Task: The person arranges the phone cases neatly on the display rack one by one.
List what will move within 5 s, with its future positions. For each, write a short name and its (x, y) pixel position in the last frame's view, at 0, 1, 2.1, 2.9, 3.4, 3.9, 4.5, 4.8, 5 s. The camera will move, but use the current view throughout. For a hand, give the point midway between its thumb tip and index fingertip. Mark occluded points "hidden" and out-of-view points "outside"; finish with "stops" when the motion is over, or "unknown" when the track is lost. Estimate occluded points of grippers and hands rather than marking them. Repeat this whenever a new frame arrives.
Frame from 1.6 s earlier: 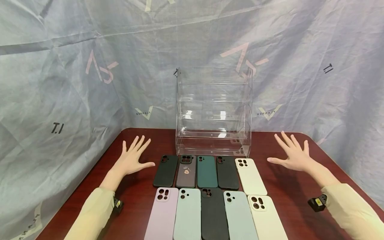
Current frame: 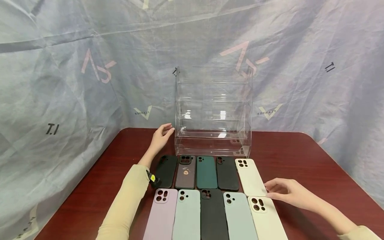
cream phone case: (267, 220) (267, 221) (269, 218) (269, 202) (269, 188) (259, 164) (258, 137) (257, 123) (256, 114)
right hand: (268, 192) (272, 205) (275, 204) (275, 179) (277, 167) (270, 147) (271, 119) (272, 105) (271, 95)

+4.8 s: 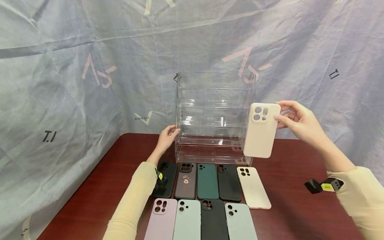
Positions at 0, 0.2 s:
cream phone case: (262, 130) (260, 120)
right hand: (277, 111) (275, 101)

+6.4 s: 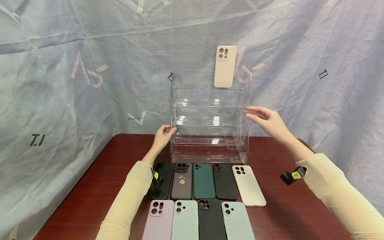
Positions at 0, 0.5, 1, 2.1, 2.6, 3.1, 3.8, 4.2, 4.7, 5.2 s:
light blue phone case: (239, 227) (239, 227) (239, 227) (239, 227) (240, 230) (241, 233) (242, 233) (243, 232) (244, 233) (246, 227)
right hand: (248, 113) (245, 140) (243, 162) (240, 201) (241, 205) (242, 212) (243, 219) (245, 215) (246, 222) (247, 213)

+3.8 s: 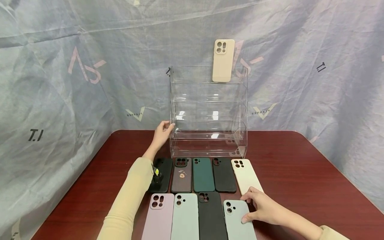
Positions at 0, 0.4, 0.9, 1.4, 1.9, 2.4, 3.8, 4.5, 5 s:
light blue phone case: (241, 225) (242, 223) (243, 225) (245, 219) (244, 210) (241, 203) (236, 161) (229, 139) (228, 129)
right hand: (242, 212) (244, 208) (245, 214) (245, 205) (244, 188) (244, 180) (246, 144) (241, 123) (240, 113)

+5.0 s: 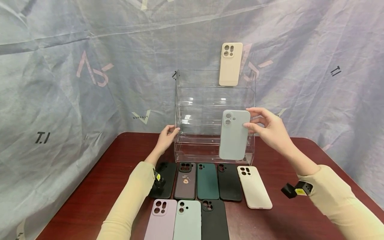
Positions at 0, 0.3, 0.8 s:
light blue phone case: (235, 135) (233, 127) (227, 113)
right hand: (247, 118) (246, 110) (239, 95)

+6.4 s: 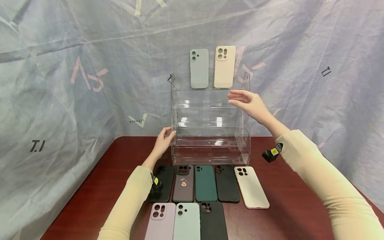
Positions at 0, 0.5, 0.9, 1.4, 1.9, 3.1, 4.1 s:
left hand: (176, 129) (176, 129) (176, 128) (176, 129) (175, 136) (176, 142) (176, 142)
right hand: (232, 96) (233, 115) (230, 135) (226, 157) (221, 170) (218, 206) (224, 218)

